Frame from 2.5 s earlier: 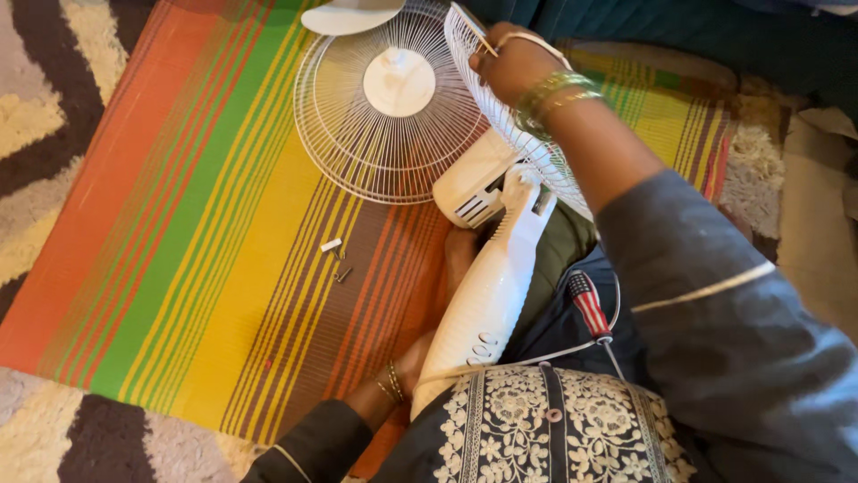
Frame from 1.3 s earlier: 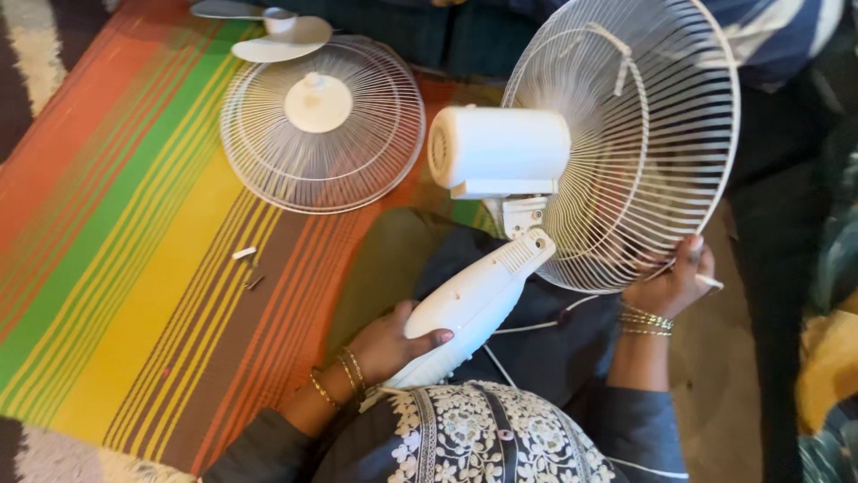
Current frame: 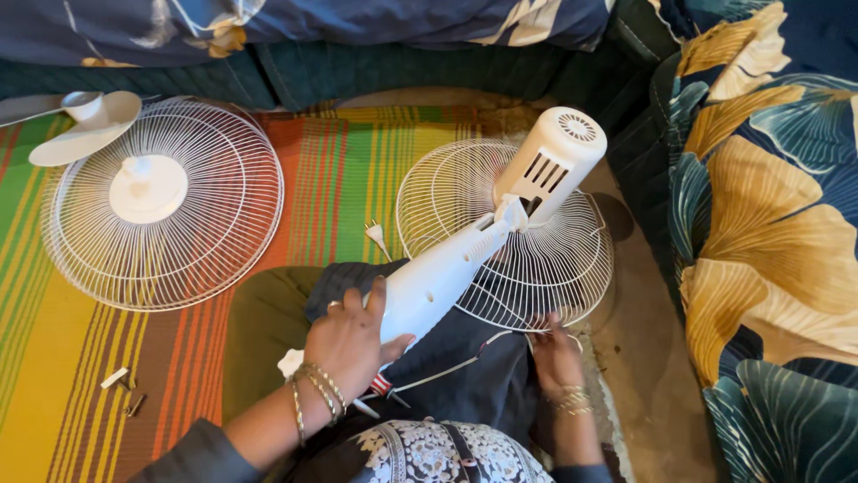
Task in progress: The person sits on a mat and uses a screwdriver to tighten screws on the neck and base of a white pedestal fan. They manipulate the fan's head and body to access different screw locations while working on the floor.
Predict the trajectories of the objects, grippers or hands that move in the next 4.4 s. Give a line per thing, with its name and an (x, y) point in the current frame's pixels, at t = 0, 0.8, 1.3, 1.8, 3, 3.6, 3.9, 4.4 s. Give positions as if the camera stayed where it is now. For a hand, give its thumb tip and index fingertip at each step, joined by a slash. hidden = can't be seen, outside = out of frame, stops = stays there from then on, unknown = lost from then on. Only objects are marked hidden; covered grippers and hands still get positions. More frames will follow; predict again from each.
white pedestal fan body with motor and rear grille: (507, 219) (518, 221) (528, 230) (530, 212) (523, 200) (524, 207) stops
left hand: (410, 341)/(376, 282) (396, 370)/(377, 307) (364, 420)/(356, 383) (363, 382)/(306, 330) (361, 357)/(326, 314) (414, 342)/(378, 286) (374, 325)/(354, 274) (390, 329)/(345, 278)
right hand: (558, 317)/(543, 317) (563, 146)/(587, 110) (568, 143)/(591, 109) (567, 152)/(599, 116) (502, 253)/(532, 204) (516, 230)/(529, 187) (526, 237)/(556, 195) (621, 265)/(616, 265)

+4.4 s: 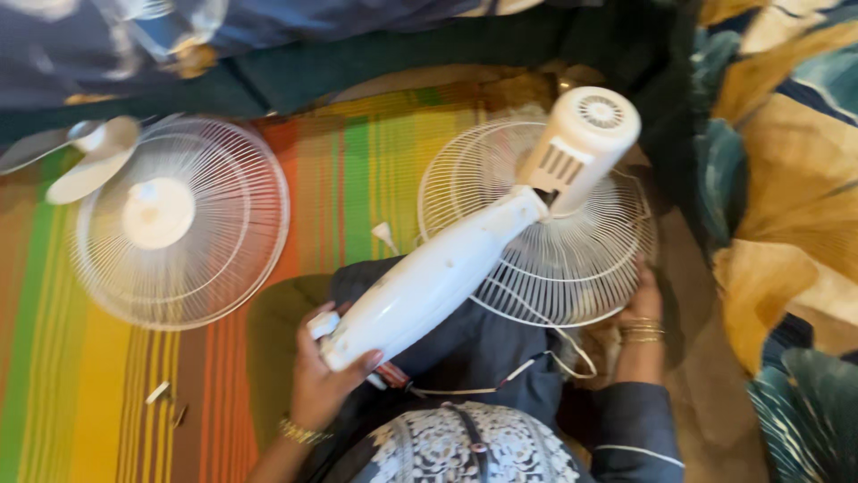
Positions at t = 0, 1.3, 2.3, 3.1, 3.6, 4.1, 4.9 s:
white pedestal fan body with motor and rear grille: (528, 205) (483, 209) (483, 209) (483, 209) (483, 209) (483, 209) (474, 212)
metal bolt: (181, 415) (181, 415) (181, 415) (201, 422) (332, 376) (390, 314) (476, 223)
left hand: (379, 356)/(334, 306) outside (196, 449)/(178, 446) (199, 427)/(196, 423) (324, 379)/(313, 370) (304, 307)/(272, 300) (308, 297)/(295, 282)
right hand: (635, 258)/(632, 256) (595, 330)/(581, 329) (530, 339)/(524, 336) (504, 334)/(498, 326) (446, 378)/(435, 358) (528, 285)/(521, 287) (474, 232)/(484, 225)

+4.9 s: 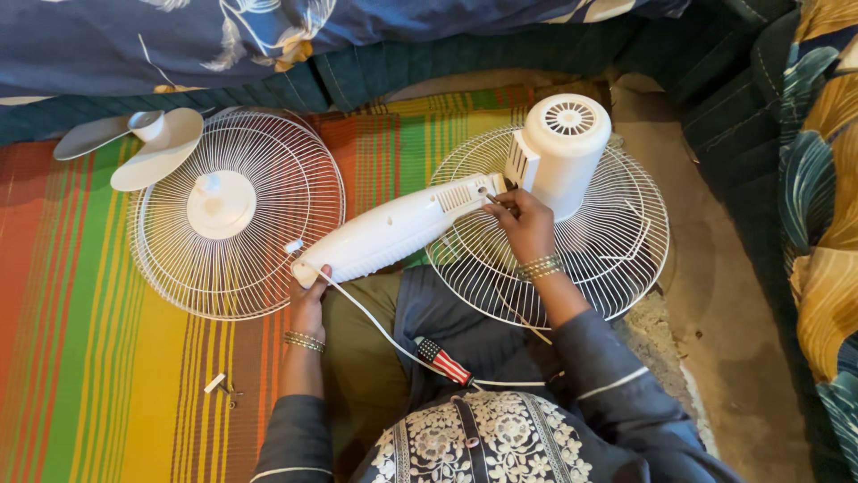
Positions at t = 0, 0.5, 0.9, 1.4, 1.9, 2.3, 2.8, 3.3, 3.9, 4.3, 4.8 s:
white pedestal fan body with motor and rear grille: (491, 189) (497, 195) (499, 195) (497, 194) (502, 191) (515, 186) (510, 208) (517, 189) (479, 190) (449, 175) (459, 169)
left hand: (329, 268)/(318, 255) (333, 273)/(323, 261) (332, 275)/(324, 263) (332, 274)/(323, 263) (329, 287)/(310, 270) (289, 307)/(298, 293) (324, 264)/(343, 242) (378, 226)/(401, 212) (347, 218)/(372, 202) (299, 207)/(328, 188) (310, 185)/(338, 166)
right hand: (489, 207)/(500, 201) (481, 202)/(491, 200) (489, 204)/(495, 198) (494, 216)/(498, 211) (629, 258)/(638, 258) (654, 186)/(705, 174) (604, 130)/(619, 113) (630, 118)/(613, 111) (651, 133)/(626, 106) (613, 154)/(590, 107) (569, 210)/(581, 196)

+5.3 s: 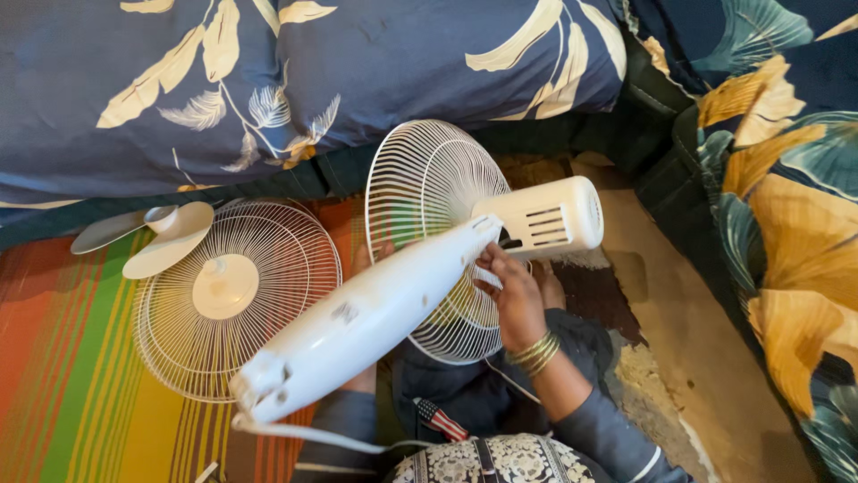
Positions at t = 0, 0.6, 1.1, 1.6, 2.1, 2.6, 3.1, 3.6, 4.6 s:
white pedestal fan body with motor and rear grille: (480, 233) (493, 196) (499, 191) (523, 153) (567, 159) (569, 153) (572, 162) (571, 160) (553, 154)
screwdriver with stars-and-stripes handle: (445, 423) (445, 423) (445, 423) (423, 392) (413, 426) (378, 337) (347, 257) (352, 284) (352, 284)
white power cord with plug: (516, 388) (516, 388) (516, 388) (516, 388) (516, 388) (516, 388) (516, 388) (489, 330) (381, 199)
left hand: (364, 240)/(388, 224) (403, 182)/(423, 170) (426, 198)/(440, 186) (490, 403)/(494, 359) (499, 443)/(504, 435) (442, 323)/(453, 314) (403, 208)/(406, 204) (516, 334)/(521, 310) (309, 190)/(250, 182)
right hand: (503, 263)/(487, 247) (526, 184)/(513, 150) (537, 183)/(526, 154) (554, 156)/(553, 138) (590, 149)/(585, 131) (593, 147)/(591, 129) (590, 158)/(590, 142) (592, 162)/(594, 149) (579, 159)/(583, 148)

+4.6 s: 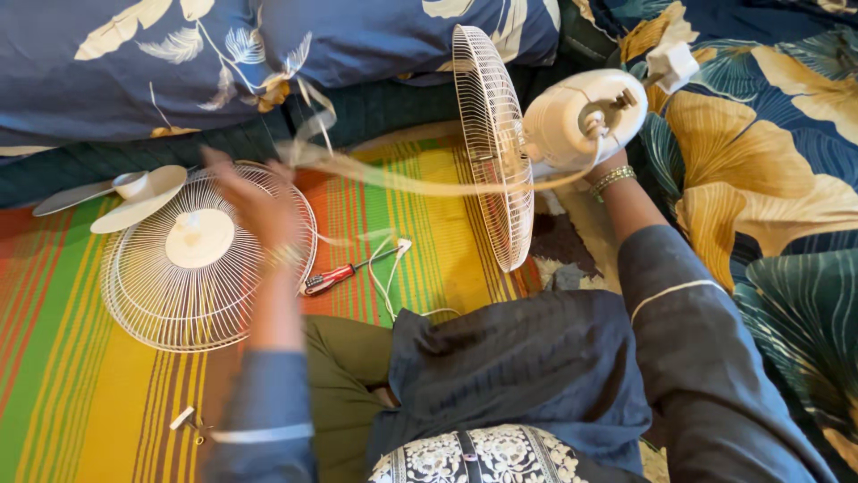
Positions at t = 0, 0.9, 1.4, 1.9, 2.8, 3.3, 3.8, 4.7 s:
white pedestal fan body with motor and rear grille: (543, 134) (545, 141) (537, 140) (502, 153) (471, 286) (489, 315) (506, 317) (480, 339)
white power cord with plug: (362, 181) (449, 309) (383, 223) (376, 256) (381, 250) stops
left hand: (282, 170)/(215, 161) (473, 317)/(458, 311) (373, 163)/(366, 146) (436, 295)/(424, 256) (320, 406)/(317, 338) (320, 426)/(357, 410) (168, 430)/(165, 428) (426, 376)/(434, 366)
right hand: (570, 140)/(574, 128) (572, 144)/(580, 134) (562, 140)/(572, 132) (545, 152)/(551, 136) (472, 304)/(481, 278) (495, 336)/(508, 317) (510, 340)/(525, 334) (485, 357)/(491, 350)

